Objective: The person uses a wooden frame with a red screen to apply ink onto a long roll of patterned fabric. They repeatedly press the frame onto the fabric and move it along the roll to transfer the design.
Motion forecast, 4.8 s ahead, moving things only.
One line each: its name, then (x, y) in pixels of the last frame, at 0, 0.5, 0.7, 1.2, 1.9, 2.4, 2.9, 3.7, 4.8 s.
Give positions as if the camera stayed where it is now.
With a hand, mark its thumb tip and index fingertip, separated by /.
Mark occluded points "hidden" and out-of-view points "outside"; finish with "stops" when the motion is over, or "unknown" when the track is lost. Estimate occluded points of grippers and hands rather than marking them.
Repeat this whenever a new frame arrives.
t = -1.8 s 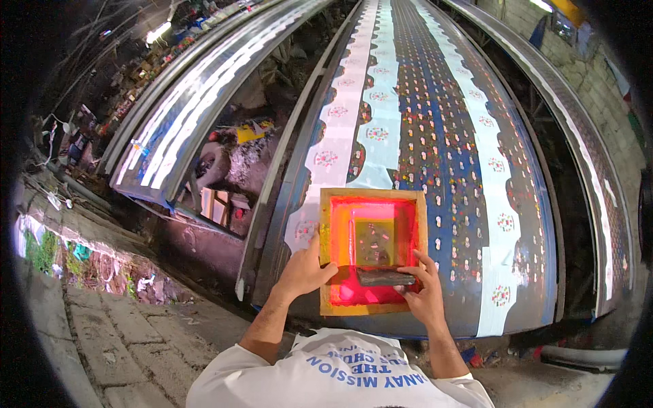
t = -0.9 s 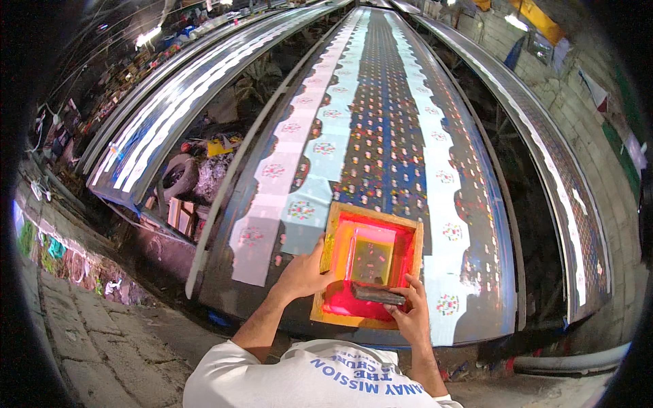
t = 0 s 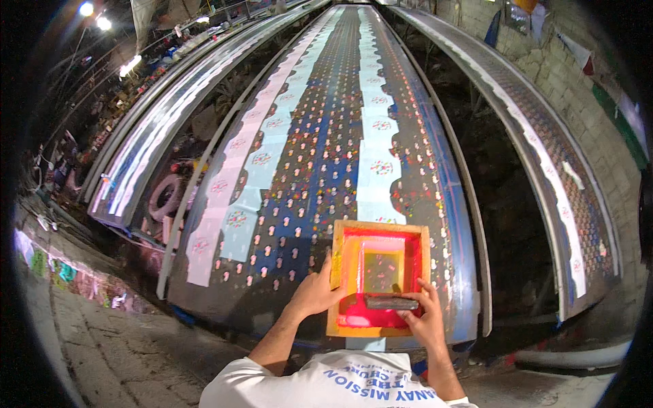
wooden printing frame with red screen: (380, 277) (412, 286) (457, 286) (500, 287) (506, 249) (519, 234) (522, 225) (486, 193) (465, 130)
dark squeegee: (392, 303) (424, 310) (466, 309) (508, 307) (517, 258) (530, 241) (532, 233) (501, 204) (477, 133)
left hand: (344, 289)/(325, 250) (380, 299)/(358, 262) (425, 302)/(403, 266) (477, 303)/(455, 271) (492, 270)/(466, 249) (513, 256)/(489, 243) (516, 240)/(492, 224) (477, 213)/(456, 193) (468, 139)/(444, 136)
right hand: (397, 314)/(403, 296) (431, 321)/(436, 304) (471, 320)/(476, 303) (512, 315)/(516, 300) (523, 263)/(521, 251) (535, 244)/(532, 233) (536, 237)/(533, 226) (508, 208)/(503, 196) (484, 134)/(477, 127)

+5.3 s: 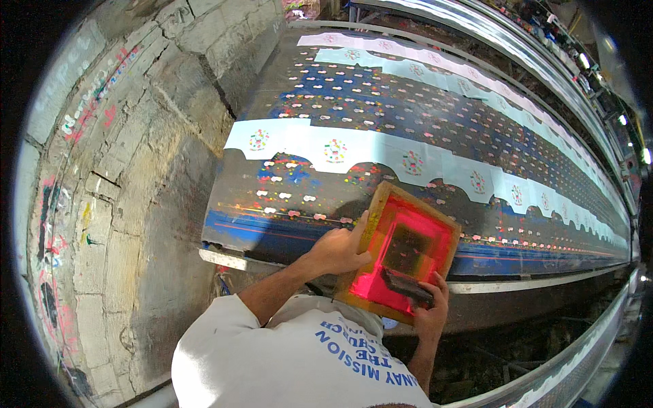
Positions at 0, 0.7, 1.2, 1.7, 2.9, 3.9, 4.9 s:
wooden printing frame with red screen: (400, 254) (395, 273) (465, 317) (509, 347) (583, 313) (602, 306) (613, 295)
dark squeegee: (408, 287) (390, 311) (460, 349) (498, 376) (580, 331) (601, 317) (612, 303)
left hand: (368, 257)/(362, 209) (355, 268)/(357, 224) (443, 322)/(432, 297) (491, 348)/(483, 336) (618, 309)/(622, 315) (622, 291)/(621, 291) (612, 287)/(610, 287)
right hand: (409, 301)/(420, 285) (392, 323)/(407, 307) (458, 358)/(472, 345) (496, 382)/(510, 372) (578, 339)/(585, 329) (599, 321)/(604, 315) (612, 306)/(614, 303)

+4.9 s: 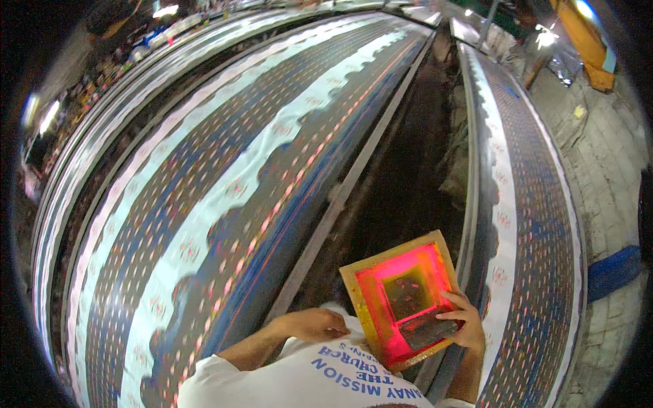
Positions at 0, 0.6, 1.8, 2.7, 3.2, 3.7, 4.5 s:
wooden printing frame with red screen: (405, 299) (441, 174) (444, 80) (444, 59) (440, 48) (446, 45) (442, 37)
dark squeegee: (428, 330) (459, 192) (458, 85) (456, 62) (450, 49) (455, 47) (451, 38)
left hand: (340, 340)/(342, 336) (409, 191)/(408, 194) (427, 90)/(432, 89) (433, 59)/(433, 60) (429, 54)/(428, 55) (424, 31)/(422, 29) (422, 22)/(419, 19)
right hand: (435, 339)/(437, 316) (465, 196)/(464, 182) (461, 86)/(457, 80) (459, 64)/(455, 59) (453, 51)/(449, 47) (458, 48)/(453, 45) (453, 38)/(450, 37)

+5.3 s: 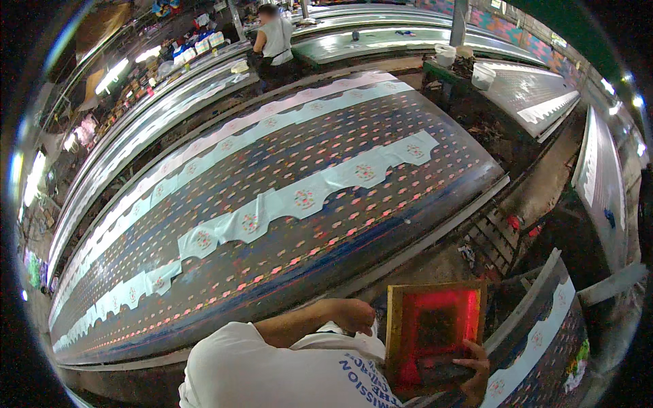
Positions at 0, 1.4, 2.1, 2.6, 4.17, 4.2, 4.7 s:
wooden printing frame with red screen: (435, 338) (544, 176) (499, 129) (457, 108) (367, 56) (364, 56) (332, 52)
dark squeegee: (446, 369) (549, 194) (512, 138) (471, 111) (378, 56) (375, 56) (343, 49)
left hand: (364, 336)/(359, 330) (535, 173)/(519, 171) (496, 136)/(483, 141) (459, 117)/(445, 120) (367, 60)/(353, 62) (365, 60)/(351, 62) (337, 56)/(324, 58)
right hand: (454, 380)/(455, 358) (551, 202)/(552, 191) (516, 141)/(511, 132) (473, 111)/(468, 104) (382, 57)/(375, 53) (378, 57)/(372, 53) (345, 50)/(339, 47)

